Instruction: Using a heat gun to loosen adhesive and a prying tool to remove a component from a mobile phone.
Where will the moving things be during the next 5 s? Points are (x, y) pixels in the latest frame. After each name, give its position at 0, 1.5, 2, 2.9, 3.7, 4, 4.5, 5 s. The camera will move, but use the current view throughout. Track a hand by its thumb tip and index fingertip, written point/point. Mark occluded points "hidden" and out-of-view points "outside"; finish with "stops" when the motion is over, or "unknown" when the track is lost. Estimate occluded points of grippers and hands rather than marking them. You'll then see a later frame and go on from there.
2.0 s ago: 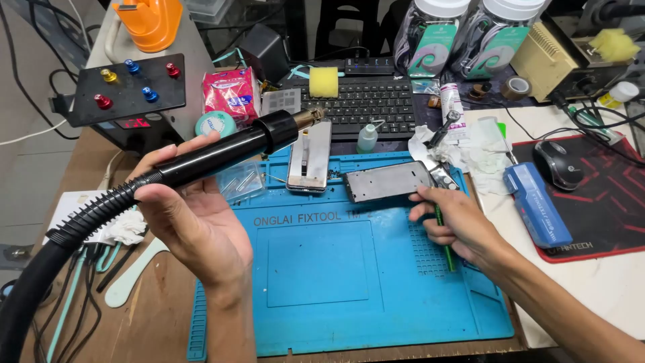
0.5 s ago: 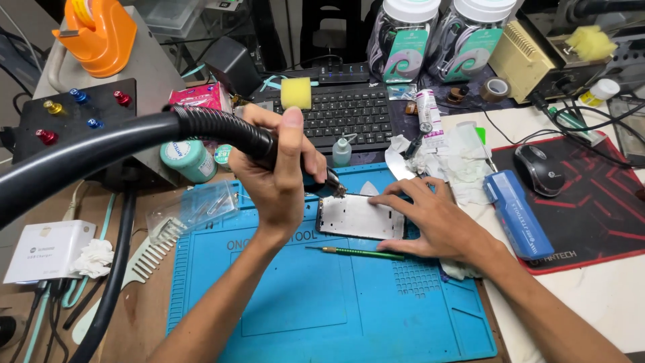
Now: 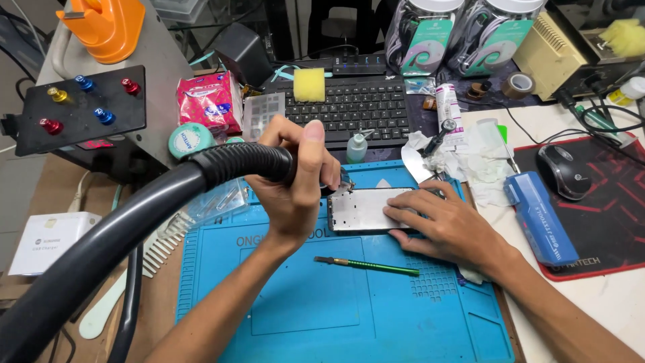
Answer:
black heat gun with hose: (292, 166) (290, 164) (294, 165) (299, 164) (304, 168) (308, 170) (311, 171) (314, 173)
left hand: (318, 127)/(309, 158) (306, 123)/(306, 167) (311, 125)/(309, 168) (311, 126)/(316, 165) (316, 130)/(319, 168) (319, 128)/(328, 171) (323, 131)/(332, 171) (325, 134)/(337, 175)
right hand: (391, 230)/(386, 213) (390, 232)/(391, 226) (390, 231)/(390, 226) (390, 232)/(390, 226) (390, 232)/(391, 228) (391, 232)/(396, 232) stops

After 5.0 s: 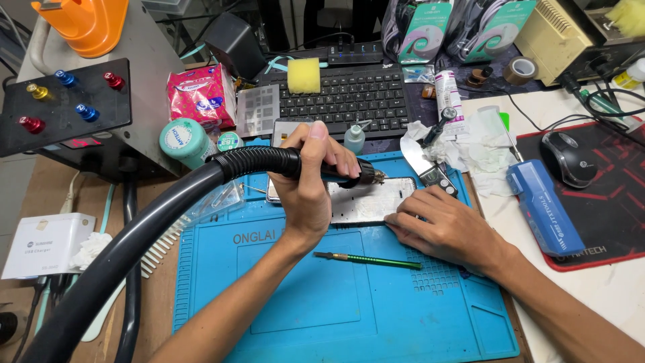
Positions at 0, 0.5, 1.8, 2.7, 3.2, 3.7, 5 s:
black heat gun with hose: (309, 165) (296, 162) (279, 152) (286, 156) (292, 158) (296, 159) (307, 162)
left hand: (320, 125)/(333, 168) (305, 116)/(319, 164) (289, 105)/(306, 155) (294, 107)/(312, 158) (303, 114)/(318, 161) (309, 114)/(323, 163) (315, 118)/(327, 163)

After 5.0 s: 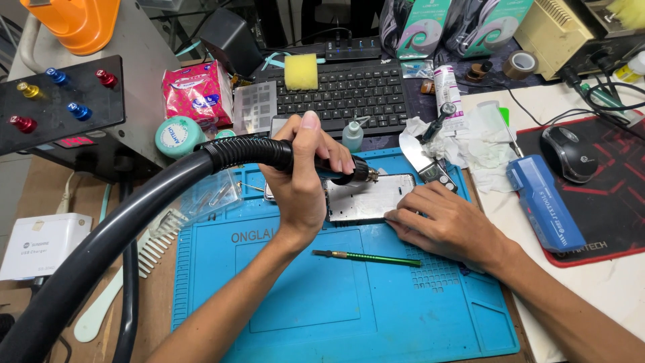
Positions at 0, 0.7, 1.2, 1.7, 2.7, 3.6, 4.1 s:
black heat gun with hose: (304, 159) (308, 160) (313, 160) (300, 155) (281, 144) stops
left hand: (312, 115)/(324, 161) (312, 115)/(331, 158) (317, 118)/(336, 159) (311, 111)/(324, 160) (295, 96)/(309, 150) stops

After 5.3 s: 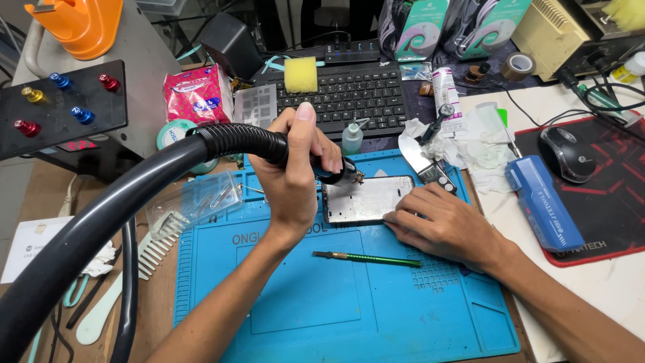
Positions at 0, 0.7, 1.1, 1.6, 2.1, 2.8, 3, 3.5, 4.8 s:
left hand: (308, 108)/(321, 157) (314, 112)/(327, 160) (315, 113)/(327, 161) (310, 108)/(322, 159) (299, 104)/(312, 155) (295, 102)/(309, 155) (296, 103)/(310, 156) (298, 105)/(314, 156) (308, 108)/(323, 158)

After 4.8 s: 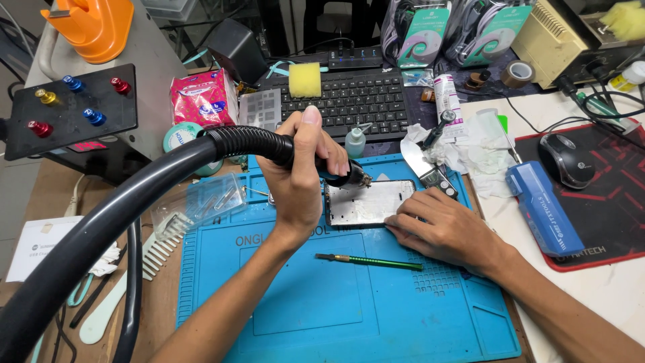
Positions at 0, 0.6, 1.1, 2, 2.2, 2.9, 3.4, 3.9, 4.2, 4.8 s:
black heat gun with hose: (300, 154) (301, 155) (302, 155) (303, 155) (305, 156) (296, 153) (272, 153) (150, 191) (64, 188) outside
left hand: (314, 112)/(328, 161) (314, 112)/(328, 161) (317, 113)/(327, 162) (318, 113)/(328, 162) (320, 114)/(330, 162) (313, 109)/(324, 160) (278, 110)/(304, 154) (33, 211)/(132, 153) outside/(32, 178) outside
right hand: (392, 226)/(396, 227) (391, 227)/(395, 227) (392, 227)/(397, 227) (391, 226)/(397, 227) (391, 227)/(396, 227) (391, 225)/(396, 227) (389, 228)/(396, 228) (326, 272)/(332, 262) (211, 328)/(213, 316) outside/(182, 331)

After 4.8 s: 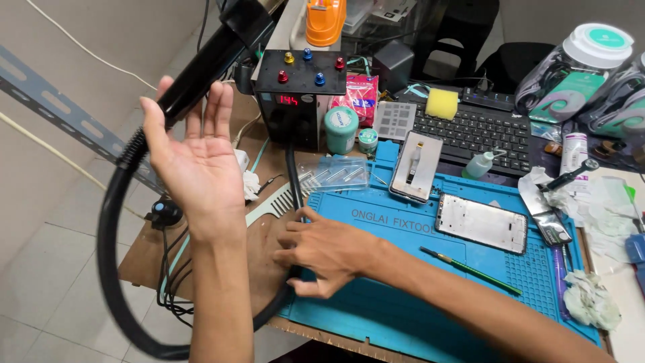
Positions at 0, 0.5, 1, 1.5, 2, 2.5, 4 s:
black heat gun with hose: (207, 63) (233, 83) (244, 87) stops
phone body with silver plate: (482, 224) (482, 224) (482, 224) (482, 224) (482, 225) (490, 222) (472, 203)
blue electric glue remover tool: (638, 260) (638, 260) (638, 260) (638, 260) (638, 260) (638, 260) (564, 227)
left hand: (146, 104)/(167, 80) (213, 118)/(223, 110) (219, 126)/(246, 133) (262, 128)/(279, 133) (458, 211)/(448, 207) (491, 220)/(467, 201) (485, 184)/(477, 196)
right hand: (293, 288)/(293, 264) (301, 271)/(334, 261) (317, 277)/(336, 262) (417, 253)/(416, 229) (491, 253)/(493, 198) (495, 249)/(509, 194) (546, 236)/(549, 206)

